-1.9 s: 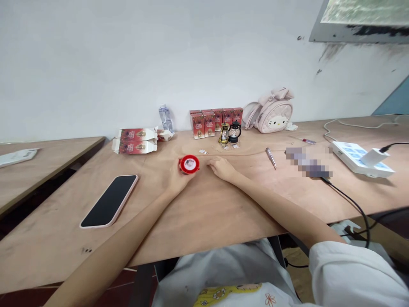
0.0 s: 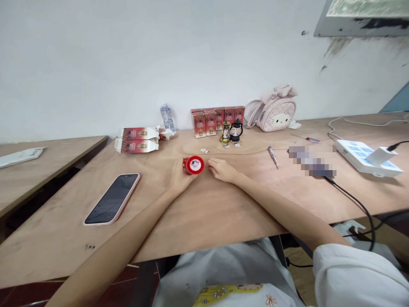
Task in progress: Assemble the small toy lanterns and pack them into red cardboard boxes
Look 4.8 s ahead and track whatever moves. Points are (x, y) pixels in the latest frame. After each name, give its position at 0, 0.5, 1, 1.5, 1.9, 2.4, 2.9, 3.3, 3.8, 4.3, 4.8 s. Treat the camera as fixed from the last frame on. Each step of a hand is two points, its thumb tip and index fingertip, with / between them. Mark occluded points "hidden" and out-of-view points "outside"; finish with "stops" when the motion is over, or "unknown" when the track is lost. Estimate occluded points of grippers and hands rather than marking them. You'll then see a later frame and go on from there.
right hand: (210, 167)/(206, 170) (215, 172)/(205, 175) (208, 171)/(205, 174) (206, 165)/(202, 166) (203, 167)/(201, 167) (203, 168)/(201, 168) (203, 168)/(201, 169) (209, 162)/(206, 160) (219, 168)/(212, 165) (217, 165)/(210, 164) (206, 166)/(205, 166)

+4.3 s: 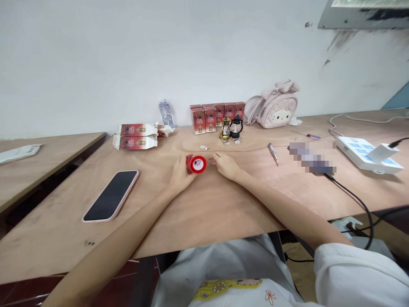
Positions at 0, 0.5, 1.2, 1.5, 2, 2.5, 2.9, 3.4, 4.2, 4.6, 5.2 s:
red toy lantern: (196, 164) (196, 164) (197, 163) (195, 163) (195, 162) (192, 159) stops
left hand: (199, 170)/(194, 157) (200, 170)/(195, 157) (200, 169)/(194, 157) (200, 168)/(193, 157) (198, 168)/(192, 156) (195, 165)/(189, 154) (196, 165)/(190, 154) (196, 165)/(189, 154) (194, 164)/(186, 153) stops
right hand: (216, 162)/(209, 161) (205, 163)/(205, 163) (215, 154)/(212, 153) (211, 150)/(209, 149) (209, 148)/(205, 146) (207, 149)/(205, 151) (200, 156)/(197, 159) (198, 157)/(197, 159) (200, 161)/(197, 156) (209, 152)/(207, 145) (206, 163)/(201, 164)

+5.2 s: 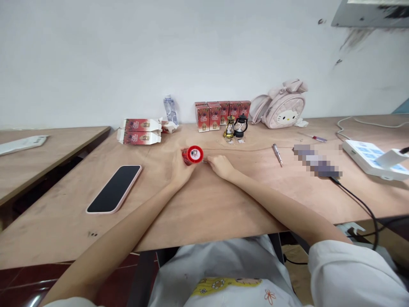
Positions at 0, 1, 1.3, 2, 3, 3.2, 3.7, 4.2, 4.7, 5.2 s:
red toy lantern: (193, 155) (193, 155) (194, 155) (198, 159) (198, 159) (197, 159) (198, 160) stops
small white battery cover: hidden (211, 154) (205, 156) (202, 159) (202, 159) (202, 159) (202, 160) (203, 161) hidden hidden
left hand: (198, 161)/(189, 149) (198, 161)/(190, 150) (199, 162)/(191, 150) (201, 163)/(195, 152) (201, 163)/(195, 153) (201, 163)/(195, 153) (203, 165)/(196, 153) (202, 164)/(196, 153) (203, 165)/(196, 156) (198, 166)/(194, 157)
right hand: (210, 161)/(204, 162) (216, 154)/(209, 153) (208, 159)/(205, 158) (203, 163)/(204, 168) (204, 164)/(205, 169) (203, 163)/(204, 168) (204, 162)/(203, 161) (203, 162)/(202, 158) (202, 163)/(203, 163) (197, 174)/(201, 164)

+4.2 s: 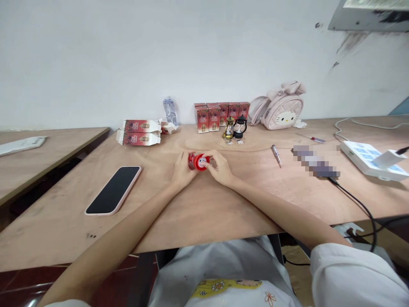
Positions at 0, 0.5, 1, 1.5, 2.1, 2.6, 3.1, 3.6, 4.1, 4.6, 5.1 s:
right hand: (202, 163)/(201, 159) (201, 164)/(202, 164) (197, 175)/(200, 165) (197, 173)/(200, 165) (211, 157)/(210, 154) (212, 165)/(206, 166) (213, 160)/(208, 157) (209, 161)/(209, 162) stops

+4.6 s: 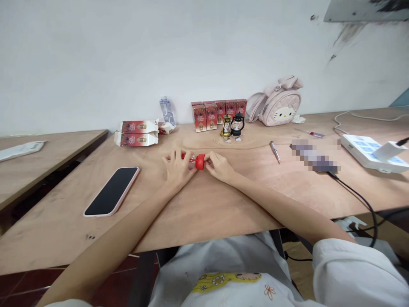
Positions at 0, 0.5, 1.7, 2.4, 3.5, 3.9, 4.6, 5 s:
red toy lantern: (193, 160) (193, 159) (194, 160) (194, 160) (199, 157) (217, 143) stops
left hand: (196, 164)/(191, 156) (197, 164)/(190, 155) (197, 164)/(190, 154) (197, 164)/(191, 154) (197, 163)/(210, 156) (184, 157)/(189, 145) (164, 149)/(155, 141) (166, 149)/(162, 143)
right hand: (208, 162)/(204, 163) (207, 160)/(205, 161) (207, 160)/(206, 158) (206, 161)/(206, 160) (197, 173)/(202, 155) (210, 154)/(217, 145) (213, 155)/(220, 150) (215, 156)/(221, 148)

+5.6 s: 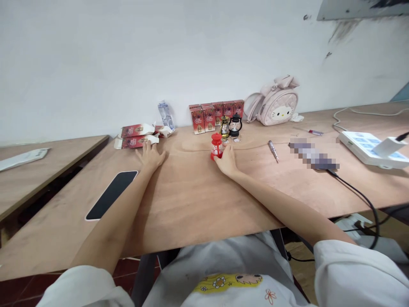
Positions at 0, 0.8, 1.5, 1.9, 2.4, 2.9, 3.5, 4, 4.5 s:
red cardboard box: (136, 142) (174, 160) (180, 162) (187, 159) (186, 160) (183, 160) (180, 158) (180, 155) (190, 154)
left hand: (165, 151)/(158, 145) (188, 177)/(191, 174) (185, 177)/(194, 178) (186, 172)/(191, 167) (192, 177)/(198, 167) (196, 178)/(188, 175) (187, 172)/(187, 174) (182, 169)/(190, 166) (186, 173)/(193, 169)
right hand: (215, 156)/(220, 145) (201, 168)/(191, 158) (197, 176)/(188, 169) (203, 163)/(195, 163) (198, 172)/(194, 163) (205, 165)/(199, 168) (200, 169)/(195, 168) (200, 172)/(190, 170) (195, 174)/(185, 175)

